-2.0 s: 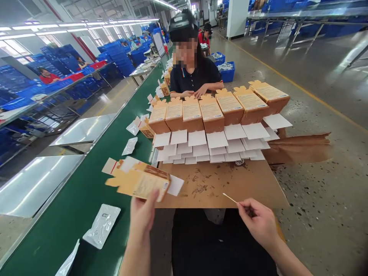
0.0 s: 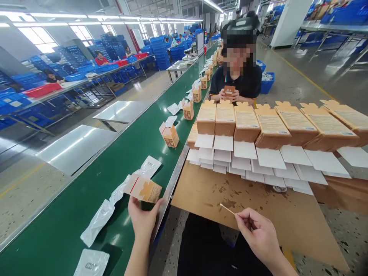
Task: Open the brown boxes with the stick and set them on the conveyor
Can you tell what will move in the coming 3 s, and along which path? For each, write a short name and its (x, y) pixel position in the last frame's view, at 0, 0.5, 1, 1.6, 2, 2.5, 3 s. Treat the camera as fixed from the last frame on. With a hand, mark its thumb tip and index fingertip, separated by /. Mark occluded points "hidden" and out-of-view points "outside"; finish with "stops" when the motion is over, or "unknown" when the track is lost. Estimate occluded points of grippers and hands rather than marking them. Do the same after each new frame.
thin wooden stick: (228, 210) (230, 214) (299, 205) (286, 195) (219, 215) (244, 215) (246, 217)
brown carton box: (145, 189) (178, 162) stops
brown carton box: (206, 117) (206, 117) (169, 165) (200, 187) (202, 187) (203, 199) (192, 188)
left hand: (159, 199)/(138, 199) (198, 117)/(192, 119) (179, 184)/(170, 165) (210, 199)/(195, 184) (212, 199)/(198, 187) (212, 208)/(197, 194) (203, 198)/(191, 186)
right hand: (236, 214)/(239, 228) (238, 219)/(239, 233) (304, 213)/(304, 222) (286, 199)/(286, 207) (225, 219)/(223, 227) (249, 220)/(251, 235) (251, 222)/(251, 236)

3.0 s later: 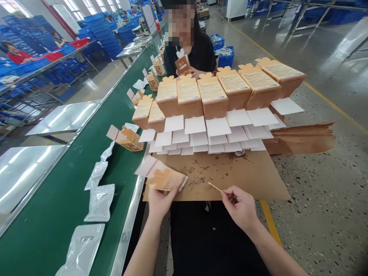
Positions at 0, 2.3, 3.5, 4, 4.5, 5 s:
thin wooden stick: (216, 187) (231, 183) (213, 189) (214, 184) (219, 180) (221, 179)
brown carton box: (165, 178) hidden (128, 129) stops
brown carton box: (143, 111) hidden (179, 177) (108, 186) (68, 173) (68, 173)
brown carton box: hidden hidden hidden (151, 128) (151, 128) (131, 125)
right hand: (219, 190)/(223, 201) (234, 185)/(236, 195) (215, 190)/(221, 200) (218, 186)/(222, 196) (224, 182)/(228, 192) (226, 181)/(229, 191)

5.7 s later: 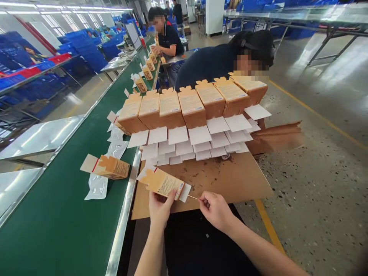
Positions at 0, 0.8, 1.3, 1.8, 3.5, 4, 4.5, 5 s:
thin wooden stick: (194, 197) (207, 189) (210, 195) (212, 187) hidden (213, 180) (193, 195) (204, 192)
brown carton box: (164, 184) (171, 189) (174, 188) (90, 208) (112, 145) stops
brown carton box: hidden hidden hidden hidden (150, 198) (159, 188) (160, 188) (166, 197)
left hand: (173, 187)/(160, 184) (183, 194)/(164, 189) (185, 193)/(167, 191) (115, 202)/(89, 211) (159, 200)/(154, 190) (170, 190)/(159, 185) (173, 192)/(159, 186) (181, 197)/(161, 197)
right hand: (198, 200)/(203, 207) (211, 193)/(215, 200) (214, 197)/(220, 206) (215, 190)/(218, 194) (232, 157)/(230, 162) (220, 184)/(218, 190) (199, 199)/(200, 207) (208, 196)/(212, 204)

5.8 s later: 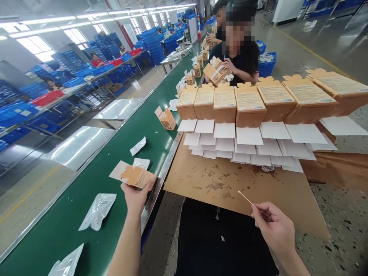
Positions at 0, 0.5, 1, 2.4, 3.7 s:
thin wooden stick: (246, 198) (260, 197) (255, 193) (235, 195) (249, 192)
brown carton box: (137, 177) (177, 107) stops
brown carton box: (187, 102) (187, 102) (188, 104) (193, 187) (167, 123)
left hand: (154, 179)/(132, 181) (139, 180)/(120, 179) (185, 97)/(182, 103) (202, 194)/(182, 188) (185, 116)/(183, 122)
right hand: (248, 204)/(251, 213) (262, 202)/(266, 213) (259, 199)/(259, 207) (239, 198)/(242, 213) (254, 198)/(254, 206)

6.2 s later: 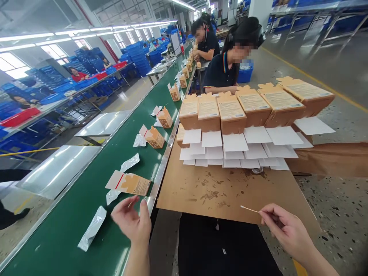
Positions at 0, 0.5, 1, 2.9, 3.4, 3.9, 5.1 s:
thin wooden stick: (250, 209) (263, 213) (277, 179) (229, 199) (235, 203) (230, 197) (251, 201)
brown carton box: (181, 136) (177, 130) (154, 163) (195, 193) (183, 186) (134, 179) (160, 131)
left hand: (143, 196)/(126, 197) (187, 130)/(182, 137) (158, 166)/(154, 157) (206, 203)/(187, 192) (193, 193)/(171, 189) (151, 181)/(130, 181) unknown
right hand: (259, 206)/(262, 221) (270, 209)/(279, 228) (284, 178)/(288, 192) (232, 202)/(235, 213) (239, 206)/(242, 217) (235, 200)/(238, 210) (259, 207)/(260, 216)

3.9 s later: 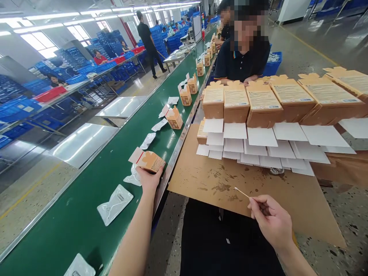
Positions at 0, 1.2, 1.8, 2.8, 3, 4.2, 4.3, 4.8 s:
thin wooden stick: (242, 193) (265, 200) (215, 190) (246, 195) (246, 197) (254, 198) (258, 199) (234, 195)
brown carton box: (149, 161) (182, 116) stops
brown carton box: (202, 132) hidden (194, 167) (203, 174) (195, 168) (158, 145) stops
brown carton box: (214, 100) (214, 100) (214, 100) (214, 100) (214, 100) (214, 99) (212, 100) (198, 166)
right hand: (249, 197)/(248, 207) (274, 207)/(271, 216) (221, 194)/(221, 202) (250, 197)/(251, 210) (255, 203)/(254, 215) (264, 203)/(261, 214) (267, 203)/(263, 214) (241, 197)/(241, 209)

